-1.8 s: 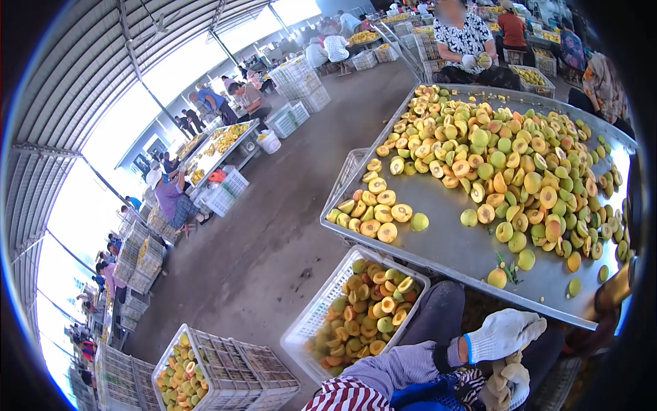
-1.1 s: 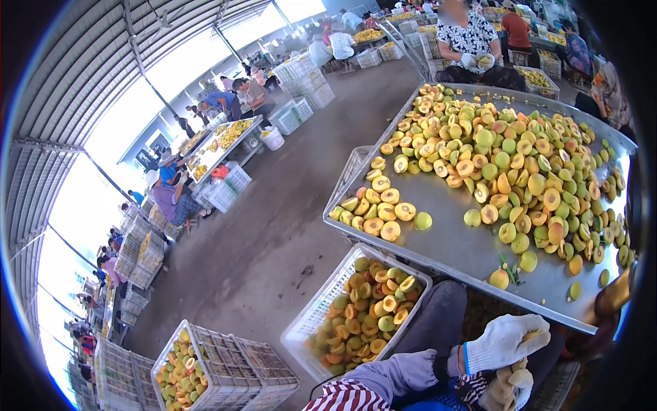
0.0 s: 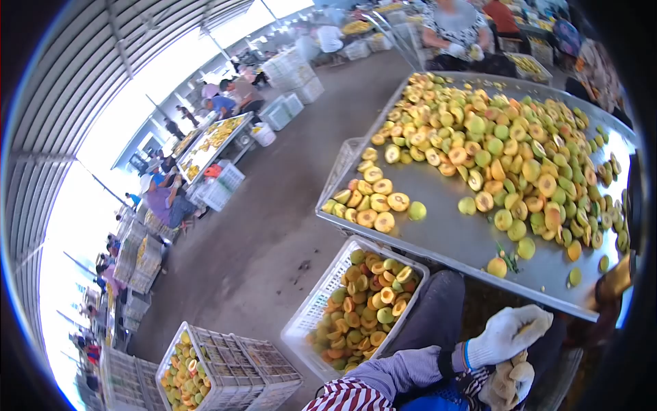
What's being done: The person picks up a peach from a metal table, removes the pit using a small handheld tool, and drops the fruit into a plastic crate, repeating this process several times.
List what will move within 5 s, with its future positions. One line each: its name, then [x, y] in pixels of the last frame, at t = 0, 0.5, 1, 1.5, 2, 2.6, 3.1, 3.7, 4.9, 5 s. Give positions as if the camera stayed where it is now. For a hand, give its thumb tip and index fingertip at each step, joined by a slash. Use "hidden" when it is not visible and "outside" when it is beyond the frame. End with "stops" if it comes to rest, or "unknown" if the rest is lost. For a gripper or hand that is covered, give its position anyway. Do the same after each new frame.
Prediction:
small metal pitting tool: [514, 350] [518, 346] [515, 335] [519, 327] [511, 318] [503, 325] [504, 316] [509, 322] [468, 332] [470, 333]
yellow-orange peach half: [497, 267] [497, 267] [497, 267] [497, 267] hidden hidden [515, 278] [507, 277] [497, 280] [497, 281]
left hand: [543, 326]/[543, 323] [536, 317]/[541, 323] [534, 296]/[539, 318] [448, 263]/[442, 262] [498, 270]/[499, 267] [497, 265]/[498, 255] [521, 285]/[529, 273] [513, 286]/[510, 270] [498, 287]/[495, 281] [499, 287]/[495, 281]
right hand: [519, 367]/[522, 367] [512, 363]/[504, 374] [510, 358]/[501, 364] [510, 353]/[510, 363] [501, 335]/[503, 346] [490, 343]/[492, 353] [488, 342]/[488, 350] [495, 335]/[494, 340] [452, 347]/[455, 354] [453, 348]/[456, 355]

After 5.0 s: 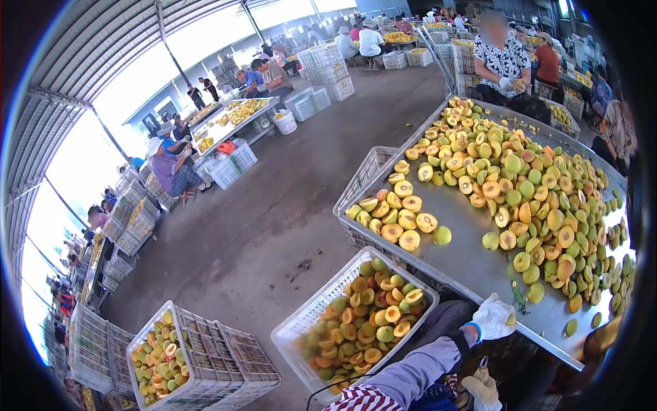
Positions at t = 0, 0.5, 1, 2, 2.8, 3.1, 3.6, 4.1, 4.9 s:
small metal pitting tool: [483, 367] [491, 366] [501, 362] [503, 366] [518, 356] [520, 360] [532, 359] [520, 361] [520, 372]
yellow-orange peach half: [510, 320] [511, 319] [511, 320] [511, 320] [521, 348] [534, 352] [543, 350] [529, 344] [540, 363]
left hand: [511, 326]/[508, 320] [512, 325]/[508, 320] [513, 325]/[508, 320] [513, 325]/[509, 320] [532, 319]/[535, 334] [547, 329]/[545, 337] [559, 340]/[553, 328] [537, 325]/[539, 326] [555, 345]/[548, 350]
right hand: [465, 379]/[467, 386] [473, 379]/[473, 387] [484, 376]/[481, 383] [485, 381]/[482, 388] [510, 372]/[507, 361] [512, 375]/[503, 375] [528, 367]/[517, 368] [512, 375]/[507, 369] [511, 388]/[499, 403]

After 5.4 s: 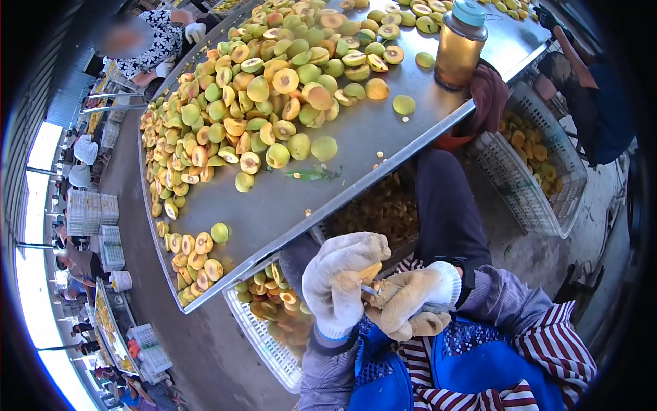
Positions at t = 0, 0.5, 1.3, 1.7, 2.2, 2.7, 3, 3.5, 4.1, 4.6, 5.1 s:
small metal pitting tool: [371, 291] [366, 307] [372, 233] [352, 233] [357, 249] [362, 246] [342, 269] [349, 266] [358, 273] [363, 299] [372, 272]
orange peach half: hidden hidden hidden [305, 146] [282, 208] [312, 238] [313, 264] [336, 264] [343, 264] [361, 288] [282, 285]
left hand: [356, 287]/[369, 249] [308, 235]/[354, 234] [304, 119]/[284, 97] [312, 156]/[298, 136] [257, 210]/[264, 188] [306, 237]/[298, 218] [268, 258]/[305, 227] [293, 258]/[329, 229] [318, 274]/[333, 230] [321, 273]/[362, 254] [264, 272]/[279, 266]
right hand: [388, 307]/[382, 325] [394, 312]/[381, 327] [380, 264]/[378, 275] [360, 260]/[368, 268] [366, 278]/[372, 280] [366, 277]/[374, 275] [346, 307]/[353, 295] [355, 300]/[348, 279] [361, 309]/[379, 317] [377, 324]/[381, 334] [391, 313]/[402, 312]

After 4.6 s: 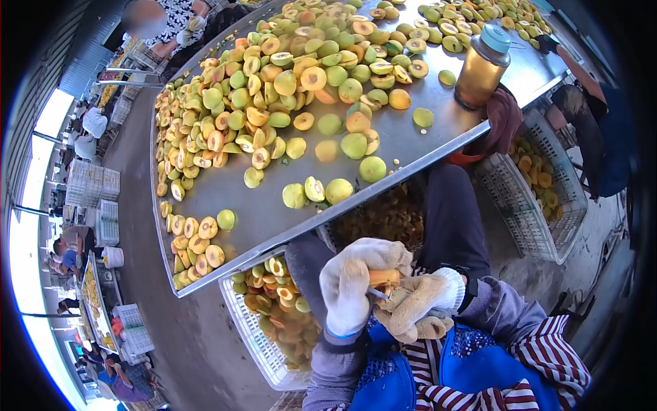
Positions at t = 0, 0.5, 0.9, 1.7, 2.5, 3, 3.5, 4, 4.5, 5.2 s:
small metal pitting tool: [378, 293] [388, 268] [360, 274] [360, 279] [377, 269] [378, 256] [378, 240] [356, 273] [357, 278] [382, 280]
orange peach half: [382, 278] [291, 276] hidden hidden hidden hidden hidden hidden hidden hidden
yellow-green peach half: [294, 195] [294, 195] [297, 191] [303, 189] [333, 246] [359, 247] [358, 267] [328, 268] [351, 272] [356, 274]
left hand: [348, 259]/[383, 248] [275, 260]/[290, 256] [298, 204]/[285, 178] [315, 196]/[307, 183] [328, 252]/[314, 222] [343, 255]/[355, 219] [366, 280]/[358, 256] [285, 260]/[322, 237] [315, 271]/[344, 241] [374, 247]/[386, 232]
right hand: [390, 317]/[392, 328] [402, 309]/[412, 309] [371, 303]/[382, 308] [369, 306]/[383, 312] [375, 286]/[384, 293] [371, 270]/[373, 271] [371, 267]/[377, 274] [356, 309]/[358, 293] [360, 306]/[356, 292] [379, 313]/[389, 320]

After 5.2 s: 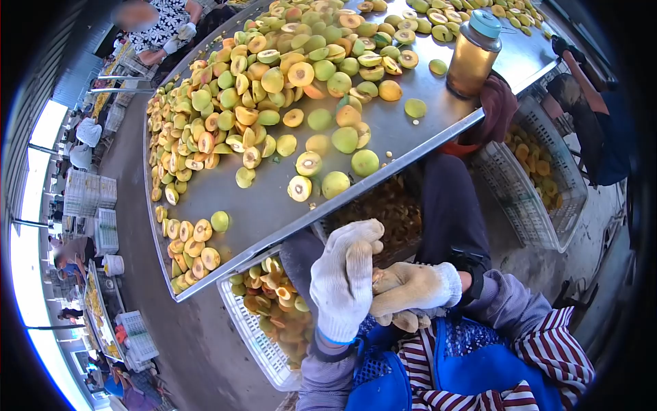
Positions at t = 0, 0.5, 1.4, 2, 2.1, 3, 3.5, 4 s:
small metal pitting tool: [376, 277] [386, 275] [354, 262] [368, 230] [364, 240] [364, 249] [361, 257] [383, 270]
pale yellow peach half: [300, 188] [300, 188] [300, 188] [334, 222] [339, 229] [341, 244] [354, 248] [384, 252]
left hand: [362, 244]/[377, 227] [380, 262]/[395, 246] [294, 196]/[271, 183] [334, 210]/[334, 199] [328, 209]/[334, 198] [332, 238]/[339, 209] [320, 241]/[344, 213] [378, 238]/[385, 225]
right hand: [374, 312]/[386, 319] [400, 303]/[396, 311] [363, 294]/[376, 303] [367, 266]/[370, 264] [365, 274]/[367, 265] [365, 280]/[362, 276] [365, 286]/[356, 282] [389, 292]/[387, 314]

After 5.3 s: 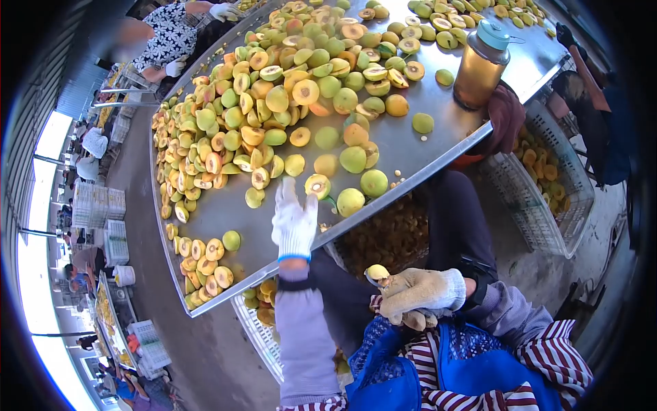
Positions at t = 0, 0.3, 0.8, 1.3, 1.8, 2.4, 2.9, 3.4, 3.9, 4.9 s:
small metal pitting tool: [378, 278] [384, 264] [374, 265] [377, 273] [379, 276] [374, 281] [382, 287] [400, 287] [403, 291] [390, 290]
green-yellow peach half: [317, 186] [335, 182] [355, 252] [349, 263] [356, 273] [362, 282] [381, 279] [398, 270] [404, 272] hidden
left hand: [313, 196]/[290, 182] [348, 185]/[332, 175] [342, 239]/[356, 218] [320, 252]/[342, 226] [340, 265]/[350, 238] [326, 276]/[345, 243] [359, 273]/[375, 242] [393, 276]/[391, 242] [404, 270]/[401, 245] [302, 263]/[294, 254]
right hand: [386, 310]/[396, 317] [385, 293]/[396, 301] [376, 292]/[373, 287] [382, 302]/[381, 291] [383, 303]/[383, 291] [379, 313]/[374, 305] [384, 321]/[389, 330] [397, 322]/[406, 331] [400, 319]/[408, 330] [402, 326]/[416, 326]

